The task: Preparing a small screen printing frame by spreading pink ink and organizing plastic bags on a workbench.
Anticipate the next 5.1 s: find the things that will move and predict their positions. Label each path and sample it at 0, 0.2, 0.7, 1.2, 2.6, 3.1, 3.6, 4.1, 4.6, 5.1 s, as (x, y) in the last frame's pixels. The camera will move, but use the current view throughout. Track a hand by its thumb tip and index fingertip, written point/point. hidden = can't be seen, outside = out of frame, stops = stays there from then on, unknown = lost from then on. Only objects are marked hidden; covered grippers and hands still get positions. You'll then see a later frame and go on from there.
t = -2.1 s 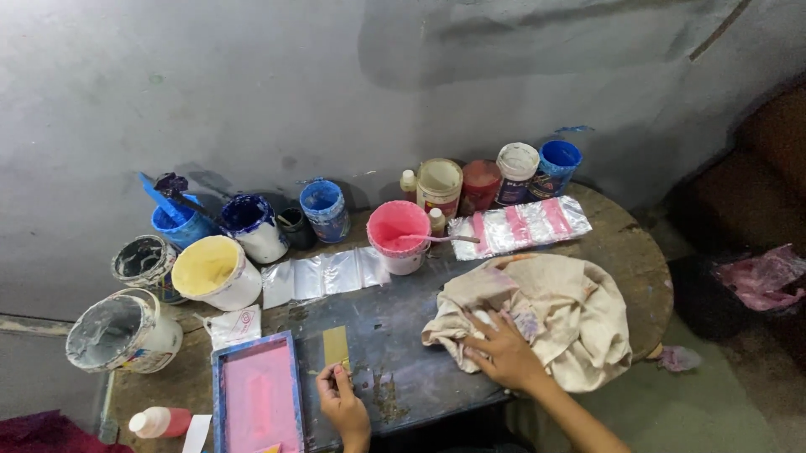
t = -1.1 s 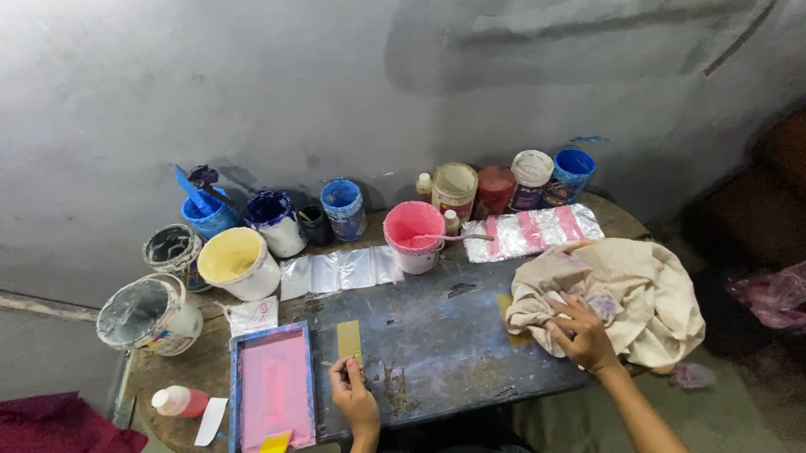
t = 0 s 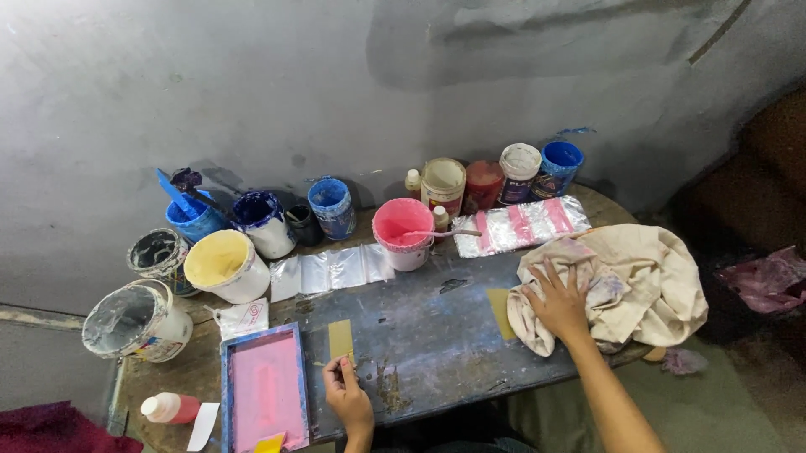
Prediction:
right hand: (524, 289)/(530, 266) (511, 294)/(522, 263) (489, 291)/(503, 271) (534, 228)/(535, 214) (547, 228)/(545, 212) (572, 233)/(569, 227) (535, 245)/(540, 250) (458, 267)/(473, 247) (472, 255)/(499, 232) (455, 263)/(466, 251)

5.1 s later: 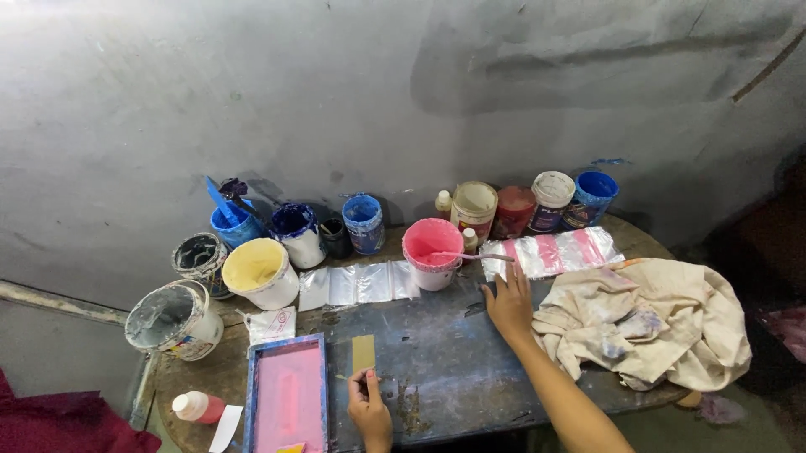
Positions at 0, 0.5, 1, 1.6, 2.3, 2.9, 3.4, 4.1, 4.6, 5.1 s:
right hand: (483, 286)/(495, 275) (489, 280)/(499, 262) (502, 267)/(526, 253) (531, 249)/(541, 236) (547, 242)/(547, 232) (566, 284)/(586, 271) (561, 312)/(570, 295) (562, 310)/(574, 317) (599, 310)/(569, 299) (532, 331)/(532, 322)

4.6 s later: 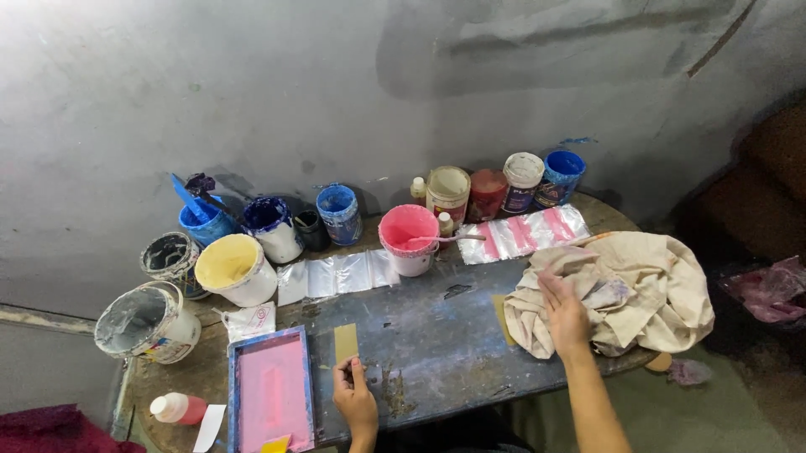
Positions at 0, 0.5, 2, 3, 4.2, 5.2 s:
clear plastic bag strip: (338, 274) (338, 274) (338, 274) (341, 276) (384, 284) (442, 311)
left hand: (353, 362)/(358, 360) (355, 363)/(359, 359) (357, 361)/(362, 359) (365, 269)/(372, 276) (323, 275)/(325, 274) (305, 272)/(292, 274)
right hand: (573, 281)/(545, 273) (512, 308)/(512, 299) (381, 278)/(379, 274) (371, 287)/(368, 277) (426, 290)/(428, 284) (514, 320)/(509, 313)

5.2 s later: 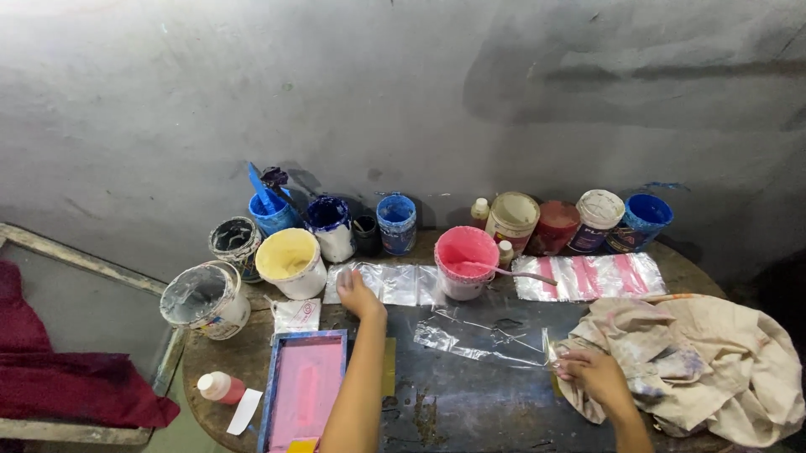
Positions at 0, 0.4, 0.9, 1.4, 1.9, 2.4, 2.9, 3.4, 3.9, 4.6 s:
clear plastic bag strip: (484, 338) (480, 339) (482, 351) (476, 356) (466, 361) (465, 351) (463, 343) stops
left hand: (355, 273)/(341, 272) (411, 279)/(390, 260) (416, 287)/(393, 264) (445, 359)/(427, 328) (456, 373)/(446, 344) (440, 372)/(426, 338) (439, 357)/(425, 326) (444, 361)/(427, 330) (438, 363)/(417, 333) (419, 360)/(404, 334)
right hand: (563, 366)/(558, 357) (553, 369)/(550, 360) (561, 379)/(552, 368) (541, 371)/(541, 356) (471, 367)/(468, 350) (491, 368)/(501, 336) (491, 353)/(500, 322) (490, 349)/(493, 325) (492, 354)/(506, 325) (508, 350)/(525, 326)

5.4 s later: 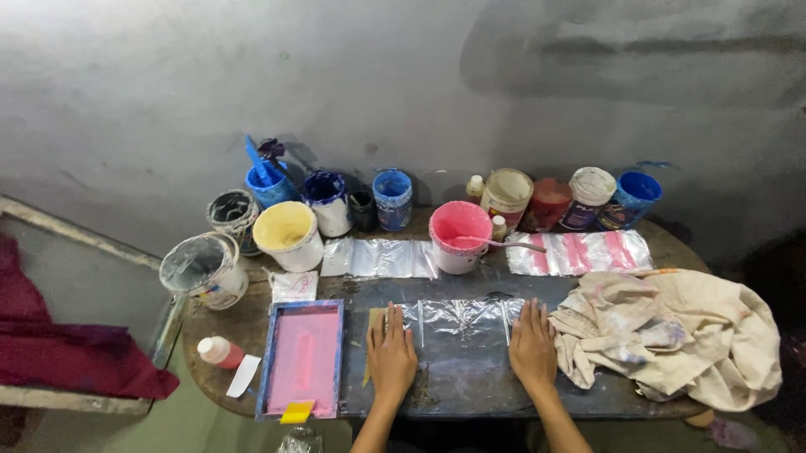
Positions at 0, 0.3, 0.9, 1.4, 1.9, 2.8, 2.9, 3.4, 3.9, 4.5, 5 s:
blue screen printing frame with pink mesh: (302, 359) (302, 359) (311, 358) (312, 354) (348, 338) (502, 322) stops
small yellow squeegee: (297, 411) (297, 411) (302, 412) (305, 412) (342, 397) (507, 368) stops
clear plastic bag strip: (463, 321) (464, 326) (464, 326) (464, 326) (464, 326) (444, 319) (442, 318) (437, 320) (437, 320) (424, 321) (424, 321)
left hand: (410, 331)/(399, 307) (404, 334)/(407, 322) (291, 361)/(265, 356) (287, 365)/(264, 369) (311, 354)/(300, 354) (421, 337)/(405, 310) (419, 338)/(404, 310) (410, 342)/(397, 313) (416, 337)/(401, 308) (489, 381)/(470, 327) (486, 377)/(469, 328)
right hand: (516, 322)/(527, 301) (527, 322)/(527, 306) (354, 373)/(358, 351) (337, 387)/(345, 364) (379, 364)/(383, 351) (537, 348)/(542, 337) (537, 347)/(541, 337) (531, 347)/(537, 336) (534, 344)/(536, 335) (517, 273)/(530, 263) (508, 241)/(499, 238)

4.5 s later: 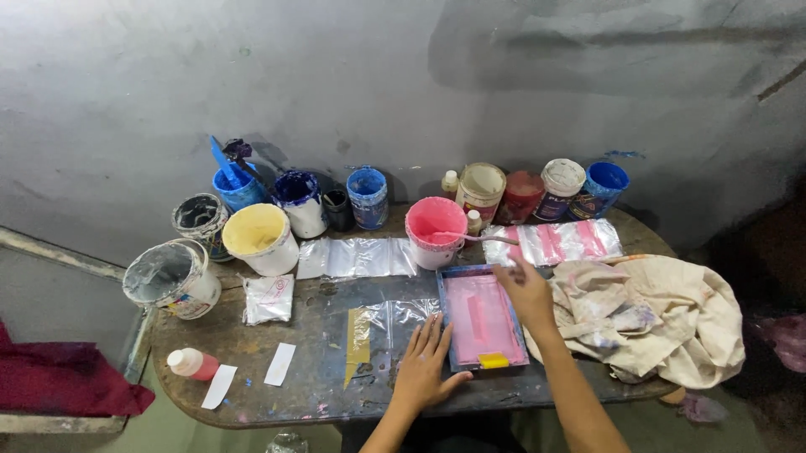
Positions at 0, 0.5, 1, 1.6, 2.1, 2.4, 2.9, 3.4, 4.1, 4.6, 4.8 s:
small yellow squeegee: (494, 361) (494, 361) (494, 361) (494, 361) (494, 361) (494, 361) (494, 361) (494, 361) (485, 339) (496, 337) (478, 343)
pink-coated stirring stick: (477, 238) (480, 236) (513, 244) (578, 301) (567, 319) (578, 311) (497, 227) (468, 243) stops
right hand: (495, 266)/(508, 255) (485, 234)/(476, 231) (532, 245)/(516, 244) (620, 308)/(593, 306) (593, 315)/(570, 319) (605, 309)/(580, 310) (508, 230)/(497, 229) (472, 299)/(491, 292) (484, 338)/(483, 339) (496, 337)/(504, 337) (479, 347)/(487, 347)

